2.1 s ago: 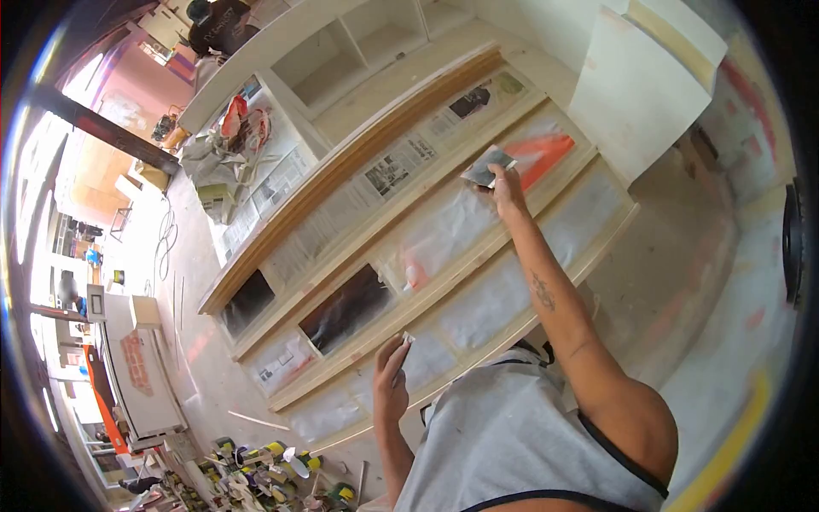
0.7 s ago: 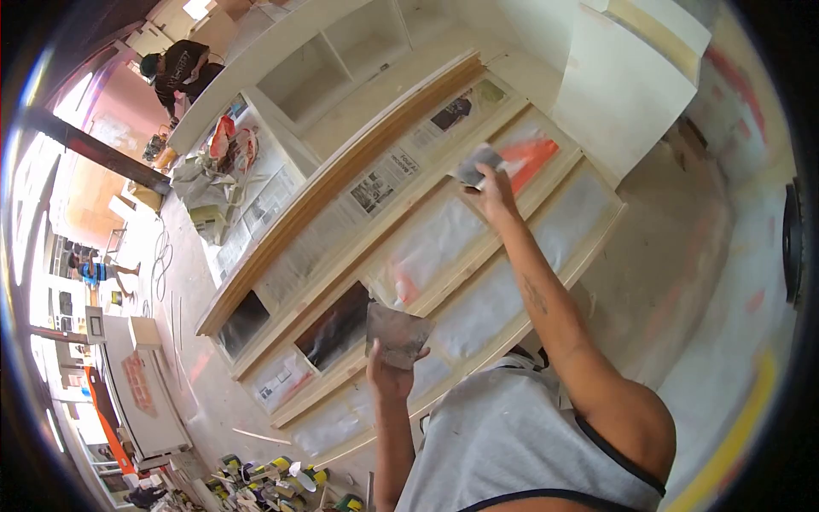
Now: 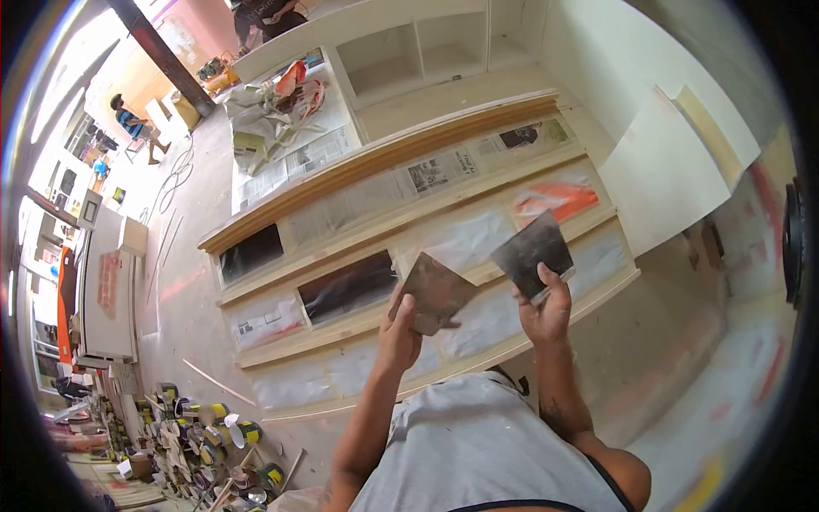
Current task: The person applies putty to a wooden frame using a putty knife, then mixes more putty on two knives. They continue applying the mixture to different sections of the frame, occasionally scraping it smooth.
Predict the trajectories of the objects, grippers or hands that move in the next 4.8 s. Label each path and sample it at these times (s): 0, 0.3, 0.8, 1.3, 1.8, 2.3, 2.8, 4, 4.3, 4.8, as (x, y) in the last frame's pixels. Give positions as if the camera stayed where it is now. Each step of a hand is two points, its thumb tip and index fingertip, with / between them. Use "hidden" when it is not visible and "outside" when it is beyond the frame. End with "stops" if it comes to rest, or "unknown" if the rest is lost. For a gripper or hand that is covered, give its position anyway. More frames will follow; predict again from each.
dark putty knife with pale grip: (534, 256) (507, 270) (515, 253) (517, 194) (504, 197) (467, 205) (431, 218) (510, 195) (482, 197) (436, 215)
putty-smeared metal scraper blade: (434, 294) (430, 308) (405, 324) (387, 323) (387, 323) (377, 330) (378, 327) (386, 323) (373, 327) (364, 332)
left hand: (408, 295)/(424, 274) (433, 324)/(431, 283) (411, 338)/(424, 313) (386, 340)/(386, 312) (388, 341)/(385, 310) (376, 345)/(374, 320) (379, 341)/(374, 312) (361, 308)/(377, 302) (349, 315)/(364, 309) (338, 320)/(353, 316)
right hand: (548, 262)/(535, 254) (527, 274)/(499, 275) (523, 264)/(511, 249) (510, 199)/(520, 190) (497, 200)/(510, 182) (464, 207)/(477, 192) (423, 222)/(438, 211) (504, 196)/(518, 182) (472, 204)/(493, 186) (419, 221)/(446, 207)

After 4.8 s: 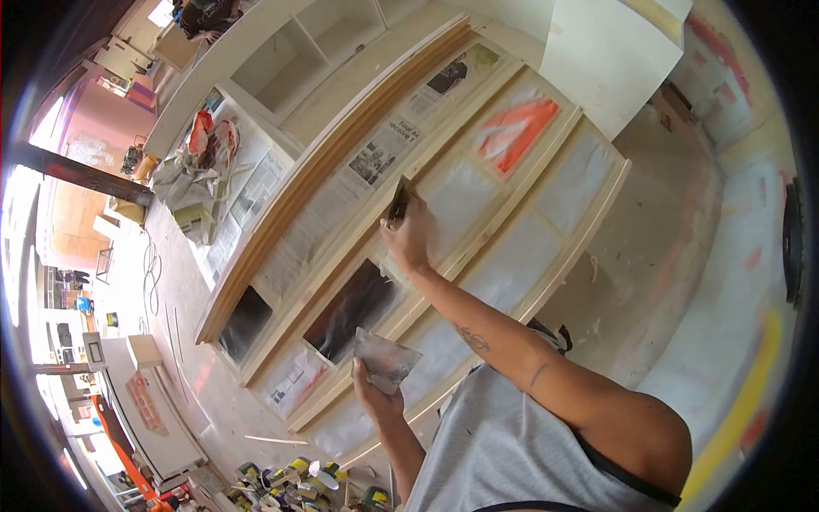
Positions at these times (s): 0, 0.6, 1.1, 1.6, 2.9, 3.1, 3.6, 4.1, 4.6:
dark putty knife with pale grip: (399, 202) (386, 299) (479, 145) (448, 159) (429, 218) (414, 173) (461, 366) (441, 323) (479, 134)
putty-smeared metal scraper blade: (385, 360) (380, 350) (413, 344) (388, 361) (414, 362) (419, 352) (427, 341) (467, 390) (413, 384)
left hand: (353, 361)/(366, 348) (360, 352)/(372, 342) (388, 343)/(399, 323) (360, 360)/(373, 346) (387, 364)/(400, 338) (394, 357)/(406, 334) (403, 342)/(421, 329) (439, 397)/(449, 372) (390, 387)/(397, 369)
right hand: (385, 217)/(405, 189) (396, 312)/(381, 293) (479, 160)/(484, 138) (434, 166)/(450, 142) (448, 225)/(422, 209) (434, 180)/(412, 165) (468, 364)/(433, 367) (467, 340)/(453, 325) (476, 141)/(478, 129)

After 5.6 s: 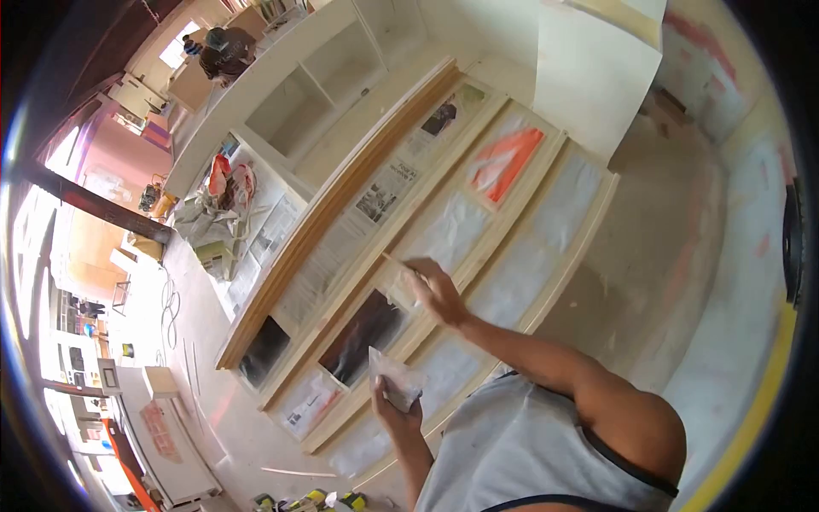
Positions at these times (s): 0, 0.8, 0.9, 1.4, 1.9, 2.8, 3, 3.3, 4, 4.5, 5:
dark putty knife with pale grip: (404, 266) (459, 472) outside outside (602, 390) (703, 140) (673, 178) (652, 110) (583, 125) stops
putty-smeared metal scraper blade: (394, 379) (391, 476) (394, 488) (414, 501) (559, 412) (669, 214) (639, 166) (613, 134) (614, 178) (613, 196) (614, 193)
left hand: (373, 379)/(383, 369) (371, 473)/(388, 465) (373, 484)/(390, 473) (394, 496)/(407, 488) (535, 414)/(541, 401) (666, 212)/(659, 222) (623, 155)/(633, 160) (612, 138)/(597, 128) (620, 188)/(607, 160) (619, 203)/(605, 179) (617, 197)/(606, 177)
right hand: (413, 280)/(405, 261) (458, 475)/(456, 455) (430, 511)/(419, 495) (429, 506)/(422, 487) (606, 405)/(606, 388) (713, 149)/(704, 143) (664, 179)/(657, 157) (656, 107)/(651, 108) (595, 124)/(578, 119) (591, 128)/(574, 123) (591, 131)/(573, 124)

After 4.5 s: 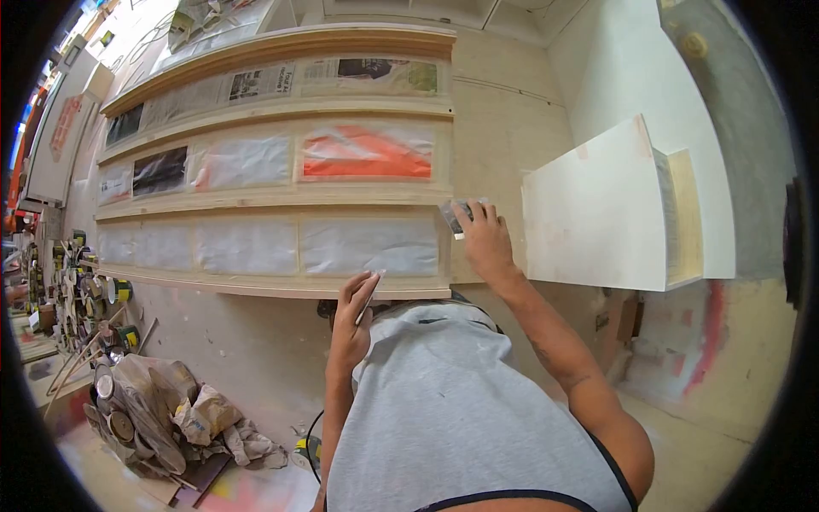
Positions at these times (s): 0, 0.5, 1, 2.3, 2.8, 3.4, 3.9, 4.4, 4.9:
dark putty knife with pale grip: (457, 216) (462, 215) (459, 217) (457, 214) (468, 219) (523, 266) (509, 238) (464, 214) (463, 214)
putty-smeared metal scraper blade: (366, 300) (375, 298) (364, 299) (414, 300) (406, 290) (437, 259) (443, 286) (385, 281) (390, 276)
left hand: (369, 311)/(377, 277) (375, 305)/(385, 279) (366, 309)/(375, 277) (392, 288)/(415, 271) (378, 283)/(395, 271) (408, 252)/(423, 235) (446, 284)/(448, 262) (379, 282)/(379, 269) (386, 275)/(386, 265)
right hand: (471, 230)/(458, 204) (469, 232)/(456, 203) (466, 234)/(453, 206) (478, 224)/(451, 212) (492, 235)/(465, 220) (546, 255)/(535, 237) (517, 238)/(503, 230) (486, 231)/(464, 210) (479, 229)/(460, 210)

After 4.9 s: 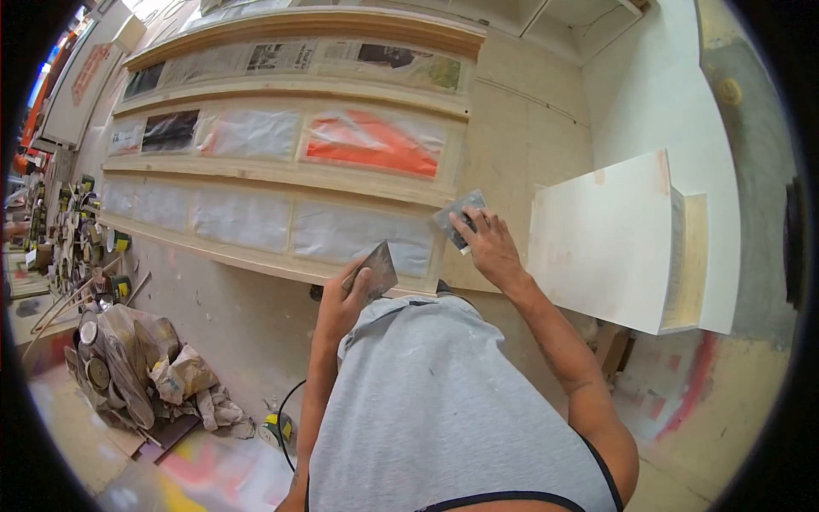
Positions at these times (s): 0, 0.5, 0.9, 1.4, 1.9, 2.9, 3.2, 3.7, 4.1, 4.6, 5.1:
dark putty knife with pale grip: (461, 220) (458, 221) (455, 276) (454, 221) (465, 237) (443, 261) (485, 349) (367, 407) (238, 497) (187, 491) (143, 409)
putty-smeared metal scraper blade: (372, 273) (379, 270) (415, 255) (408, 272) (423, 281) (411, 308) (371, 336) (300, 460) (204, 485) (174, 469) (128, 391)
left hand: (367, 271)/(371, 260) (368, 267)/(374, 258) (395, 248)/(416, 246) (397, 256)/(410, 249) (414, 262)/(428, 252) (393, 294)/(420, 278) (356, 328)/(378, 318) (264, 445)/(294, 445) (189, 476)/(200, 482) (171, 478)/(162, 458) (129, 402)/(134, 393)
right hand: (475, 239)/(459, 216) (475, 241)/(457, 218) (448, 291)/(442, 259) (458, 240)/(449, 216) (471, 255)/(458, 227) (427, 274)/(433, 253) (491, 328)/(469, 335) (377, 424)/(374, 393) (230, 495)/(227, 487) (188, 498)/(193, 487) (144, 413)/(148, 407)

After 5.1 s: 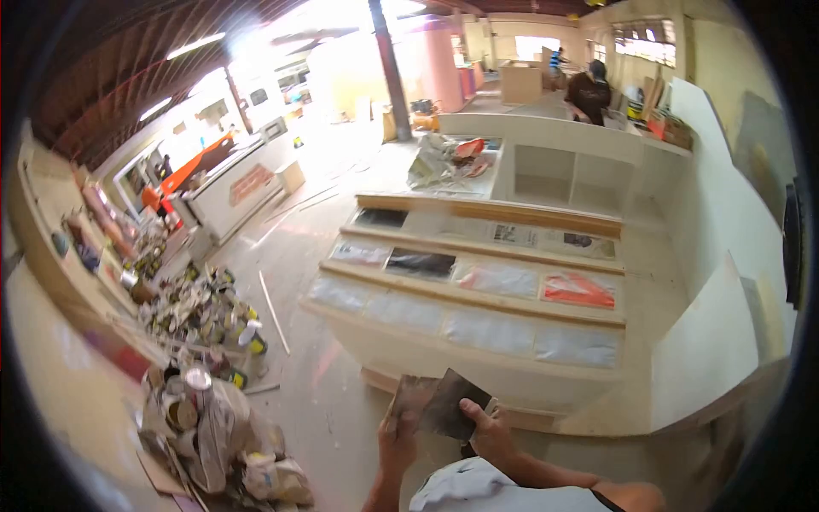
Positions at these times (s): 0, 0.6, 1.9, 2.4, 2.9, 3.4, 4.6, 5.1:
dark putty knife with pale grip: (456, 404) (446, 289) (247, 242) (287, 199) (300, 176) (338, 130) (399, 119) (410, 109)
putty-smeared metal scraper blade: (412, 402) (407, 384) (233, 248) (276, 216) (289, 170) (318, 160) (394, 112) (414, 107)
left hand: (407, 411)/(413, 408) (394, 373)/(408, 369) (227, 246)/(230, 247) (268, 216)/(272, 214) (285, 167)/(291, 169) (317, 158)/(319, 161) (394, 109)/(395, 112) (413, 103)/(416, 108)
right hand: (466, 402)/(460, 405) (449, 292)/(447, 298) (249, 246)/(248, 242) (289, 195)/(292, 199) (299, 176)/(301, 179) (337, 129)/(338, 132) (396, 120)/(398, 121) (410, 109)/(406, 111)

